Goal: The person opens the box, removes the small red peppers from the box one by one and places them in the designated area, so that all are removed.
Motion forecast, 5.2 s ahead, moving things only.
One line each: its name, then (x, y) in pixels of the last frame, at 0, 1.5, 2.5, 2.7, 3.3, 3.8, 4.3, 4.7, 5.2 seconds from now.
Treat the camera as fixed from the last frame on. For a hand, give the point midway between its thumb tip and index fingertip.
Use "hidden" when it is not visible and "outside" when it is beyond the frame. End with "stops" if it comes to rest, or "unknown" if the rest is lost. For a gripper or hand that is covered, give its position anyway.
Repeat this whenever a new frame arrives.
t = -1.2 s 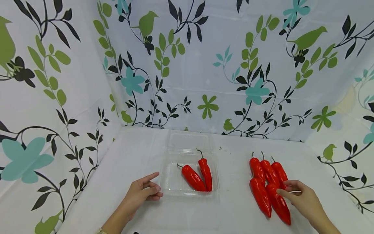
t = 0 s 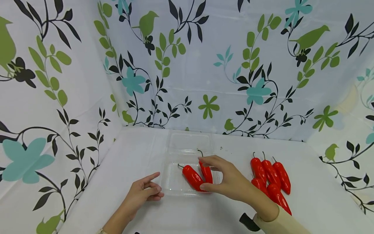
small red pepper: (193, 178) (192, 180) (192, 178) (193, 175) (196, 170) (205, 168) (221, 172) (234, 176) (261, 179)
right hand: (196, 172) (183, 172) (182, 173) (183, 170) (192, 161) (202, 158) (218, 159) (231, 163) (259, 167)

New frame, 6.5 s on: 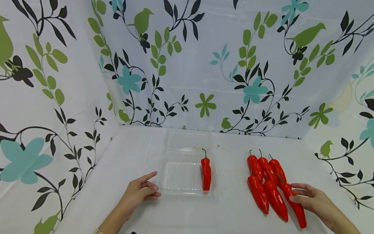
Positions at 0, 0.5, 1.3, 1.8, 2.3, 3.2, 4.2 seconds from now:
small red pepper: (206, 174) (206, 174) (206, 174) (206, 174) (206, 174) (206, 174) (197, 179)

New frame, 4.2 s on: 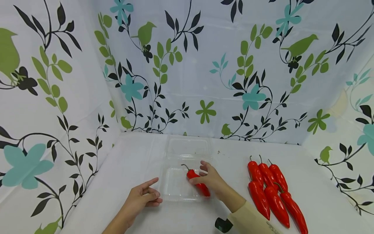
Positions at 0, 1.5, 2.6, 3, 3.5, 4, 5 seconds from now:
small red pepper: (198, 183) (189, 189) (198, 168) (210, 163) (227, 164) (236, 166) (240, 170)
right hand: (193, 170) (180, 187) (196, 160) (209, 155) (225, 153) (234, 156) (239, 161)

